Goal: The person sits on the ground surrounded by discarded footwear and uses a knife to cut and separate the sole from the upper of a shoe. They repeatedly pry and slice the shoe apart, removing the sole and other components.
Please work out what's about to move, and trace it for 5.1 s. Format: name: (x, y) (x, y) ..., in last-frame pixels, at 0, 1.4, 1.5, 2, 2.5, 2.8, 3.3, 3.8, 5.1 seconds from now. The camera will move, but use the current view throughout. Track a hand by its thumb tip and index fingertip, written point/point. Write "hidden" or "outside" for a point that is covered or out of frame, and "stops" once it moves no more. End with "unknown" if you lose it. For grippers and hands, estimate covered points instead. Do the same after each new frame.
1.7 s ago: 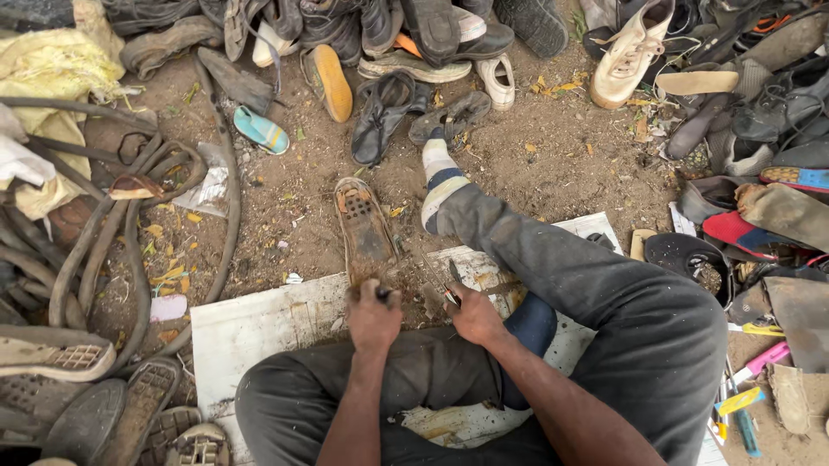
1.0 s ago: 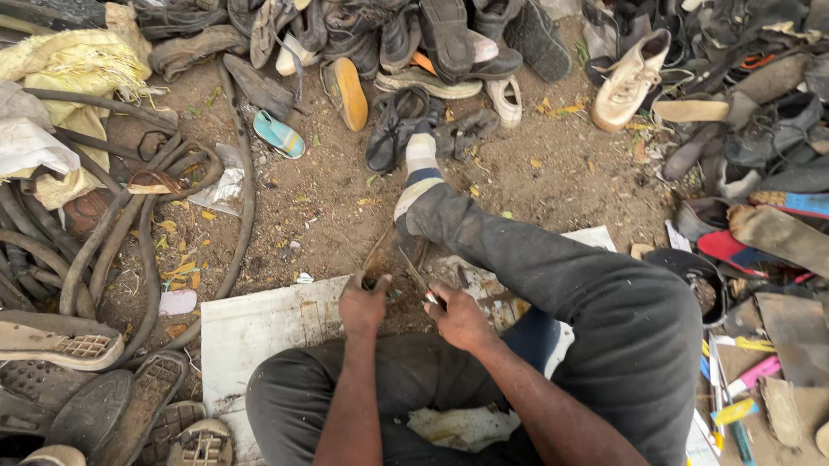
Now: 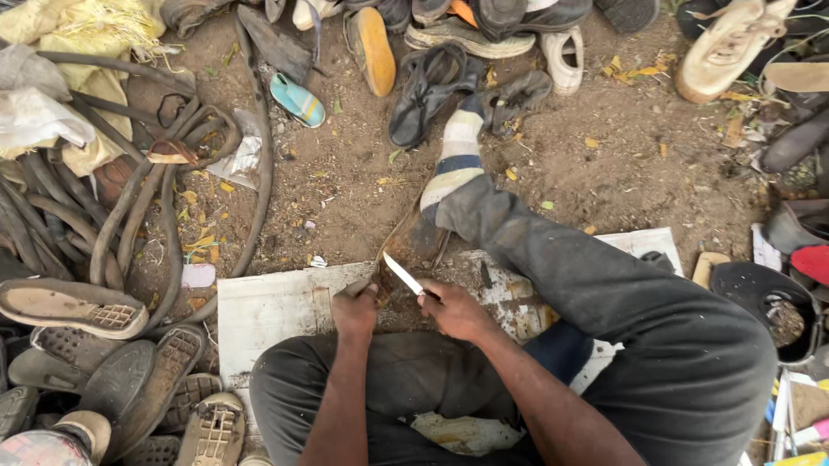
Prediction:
long knife with orange-tipped handle: (418, 287) (459, 288) (458, 288) (467, 274) stops
yellow utility knife: (764, 369) (764, 369) (764, 369) (764, 369) (779, 373) (755, 328) (398, 274) (399, 288) (458, 287)
left hand: (375, 288)/(372, 283) (382, 267)/(366, 270) (379, 268)/(362, 274) (374, 262)/(369, 276) (384, 263)/(373, 273) (389, 273)/(381, 278) (385, 279)/(382, 282) (382, 288)/(376, 295) (383, 236)/(369, 244)
right hand: (421, 300)/(416, 281) (466, 304)/(474, 299) (470, 306)/(476, 291) (811, 360)/(803, 353) (793, 393)/(814, 392) (756, 366)/(758, 329) (417, 288)/(403, 273) (426, 296)/(412, 286) (469, 293)/(459, 276)

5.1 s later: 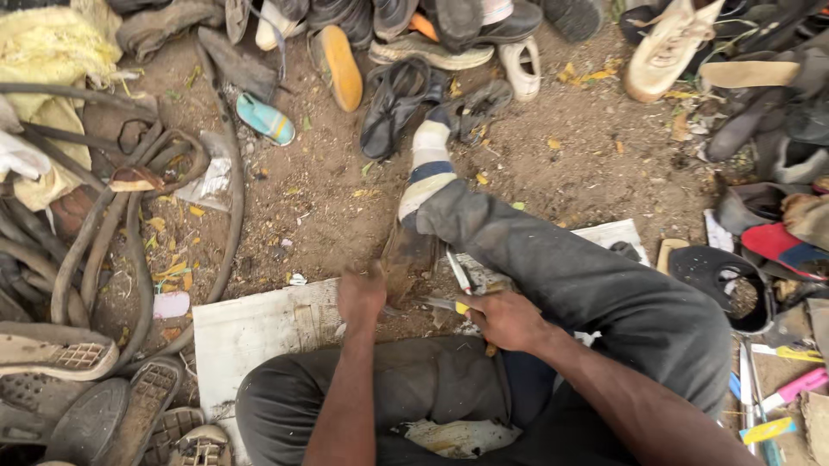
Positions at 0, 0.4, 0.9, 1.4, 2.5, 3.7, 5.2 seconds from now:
long knife with orange-tipped handle: (462, 281) (462, 281) (462, 281) (462, 281) (473, 328) (412, 302) (549, 204)
yellow utility knife: (456, 307) (451, 313) (492, 278) (508, 283) (321, 368) (322, 410) (504, 266)
left hand: (376, 261)/(362, 269) (390, 280)/(394, 277) (380, 318)/(388, 314) (437, 303)/(412, 287) (283, 321)/(298, 320) (285, 335)/(301, 335) (482, 244)/(482, 246)
right hand: (468, 313)/(456, 296) (464, 320)/(453, 297) (501, 287)/(496, 269) (511, 292)/(505, 270) (484, 340)/(474, 331) (426, 304)/(429, 306) (550, 236)/(545, 239)

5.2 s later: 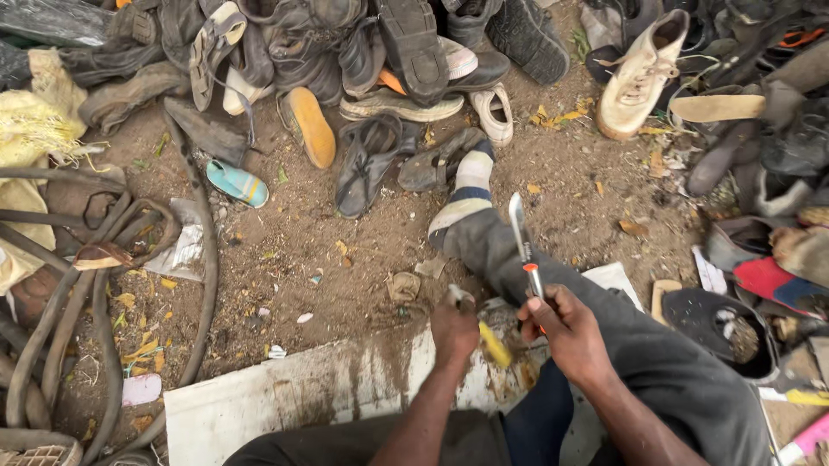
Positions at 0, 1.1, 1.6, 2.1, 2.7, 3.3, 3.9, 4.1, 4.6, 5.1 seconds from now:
long knife with orange-tipped handle: (530, 263) (471, 293) (466, 314) (437, 350) (428, 356) (415, 354) (389, 393) (410, 401) (451, 369) (453, 371)
yellow utility knife: (487, 337) hidden (584, 380) hidden hidden hidden hidden hidden hidden hidden
black lace-up shoe: (368, 164) (374, 330) (402, 317) (402, 310) (401, 312) (401, 308) (401, 311) (408, 311) (412, 316) (426, 314)
left hand: (467, 302)/(467, 304) (373, 309)/(345, 332) (373, 345)/(369, 330) (391, 354)/(385, 345) (391, 353)/(391, 343) (392, 339)/(384, 329) (389, 343)/(386, 338) (390, 343)/(388, 336) (430, 352)/(428, 346) (447, 337)/(437, 333)
right hand: (531, 302)/(527, 305) (487, 320)/(484, 315) (477, 343)/(473, 348) (439, 367)/(446, 359) (424, 377)/(432, 372) (416, 368)/(416, 362) (387, 387)/(375, 403) (419, 409)/(404, 425) (453, 367)/(448, 380) (451, 377)/(451, 391)

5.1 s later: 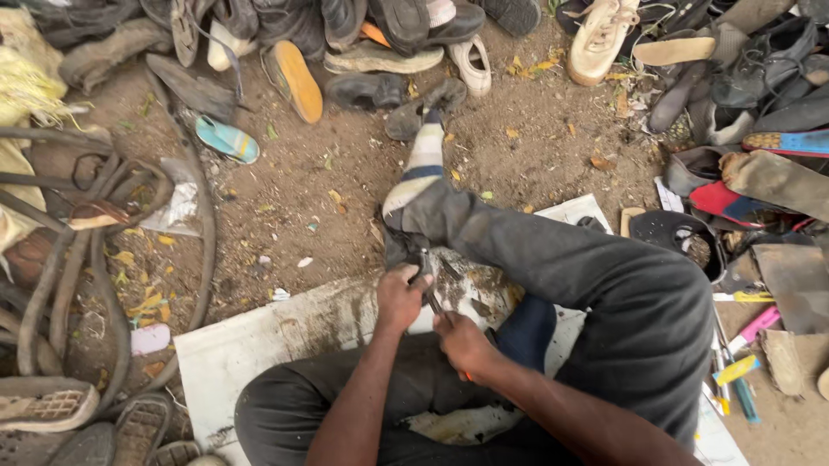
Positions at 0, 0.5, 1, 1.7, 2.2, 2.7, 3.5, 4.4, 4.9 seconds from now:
long knife with orange-tipped handle: (437, 311) (434, 312) (419, 326) (440, 329) (419, 291) (410, 316) (416, 315) (419, 324) (412, 360)
black lace-up shoe: (408, 261) (416, 261) (417, 263) (418, 261) (366, 271) (363, 272) (377, 272) (391, 264) (383, 276)
left hand: (429, 277)/(420, 276) (429, 270)/(422, 266) (418, 253)/(416, 251) (407, 291)/(408, 289) (403, 267)/(394, 262) (389, 263)/(386, 260) (363, 244)/(364, 242) (416, 275)/(392, 271) (382, 263)/(383, 279)
right hand: (436, 314)/(436, 328) (430, 317)/(426, 330) (421, 320)/(412, 333) (432, 323)/(429, 337) (415, 289)/(416, 303) (398, 300)/(402, 309) (411, 305)/(414, 315) (418, 335)/(417, 352) (405, 360)/(403, 363)

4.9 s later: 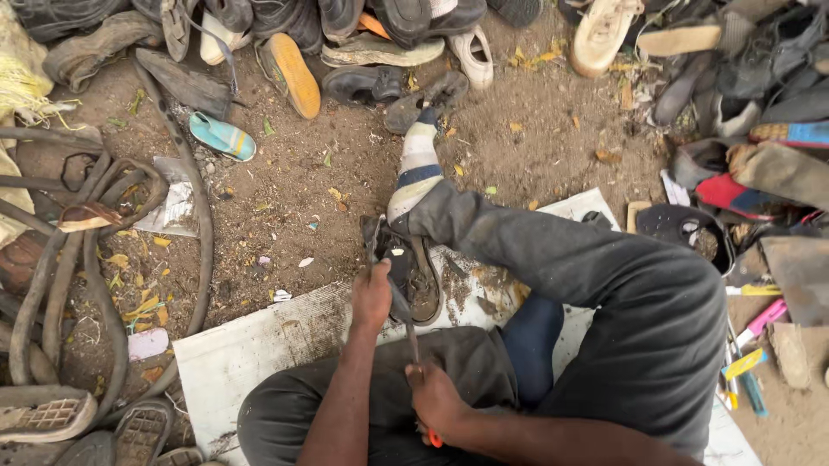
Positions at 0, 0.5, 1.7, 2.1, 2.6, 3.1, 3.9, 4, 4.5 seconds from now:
long knife with orange-tipped handle: (416, 359) (431, 284) (421, 339) (448, 304) (427, 316) (436, 316) (469, 277) (451, 275) (446, 287)
black lace-up shoe: (385, 274) (351, 274) (330, 335) (358, 314) (378, 285) hidden hidden hidden hidden
dusty grey strap shoe: (425, 102) (425, 102) (425, 102) (425, 102) (425, 102) (425, 102) (425, 102) (425, 102) (412, 117)
left hand: (383, 261)/(385, 277) (371, 271)/(345, 243) (328, 299)/(323, 295) (376, 275)/(348, 266) (400, 267)/(384, 266) (651, 249)/(644, 178) (369, 275)/(365, 282) (371, 261)/(369, 263) (453, 110)/(439, 102)
right hand: (408, 359)/(407, 361) (431, 300)/(436, 295) (452, 349)/(453, 348) (448, 309)/(459, 309) (434, 329)/(441, 325) (453, 328)/(460, 321) (471, 287)/(478, 284) (457, 298)/(459, 295) (431, 299)/(437, 290)

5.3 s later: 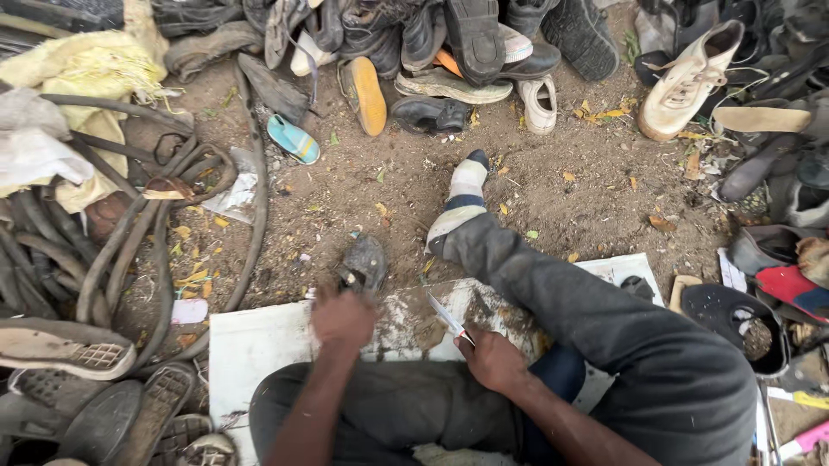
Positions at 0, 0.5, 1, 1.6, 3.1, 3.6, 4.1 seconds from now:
long knife with orange-tipped handle: (457, 330) (459, 335) (412, 291) (429, 329) (410, 363) (459, 340) (443, 333)
dusty grey strap shoe: (358, 274) (394, 265) (393, 266) (394, 277) (396, 274) (404, 272) (417, 289)
left hand: (366, 302)/(347, 298) (398, 302)/(377, 280) (400, 292)/(387, 293) (397, 292)/(389, 290) (396, 300)/(385, 280) (387, 313)/(397, 304) (440, 318)/(428, 324)
right hand: (458, 340)/(466, 334) (460, 356)/(471, 347) (416, 301)/(422, 295) (424, 319)/(427, 312) (413, 382)/(420, 388) (456, 350)/(462, 354) (440, 345)/(446, 347)

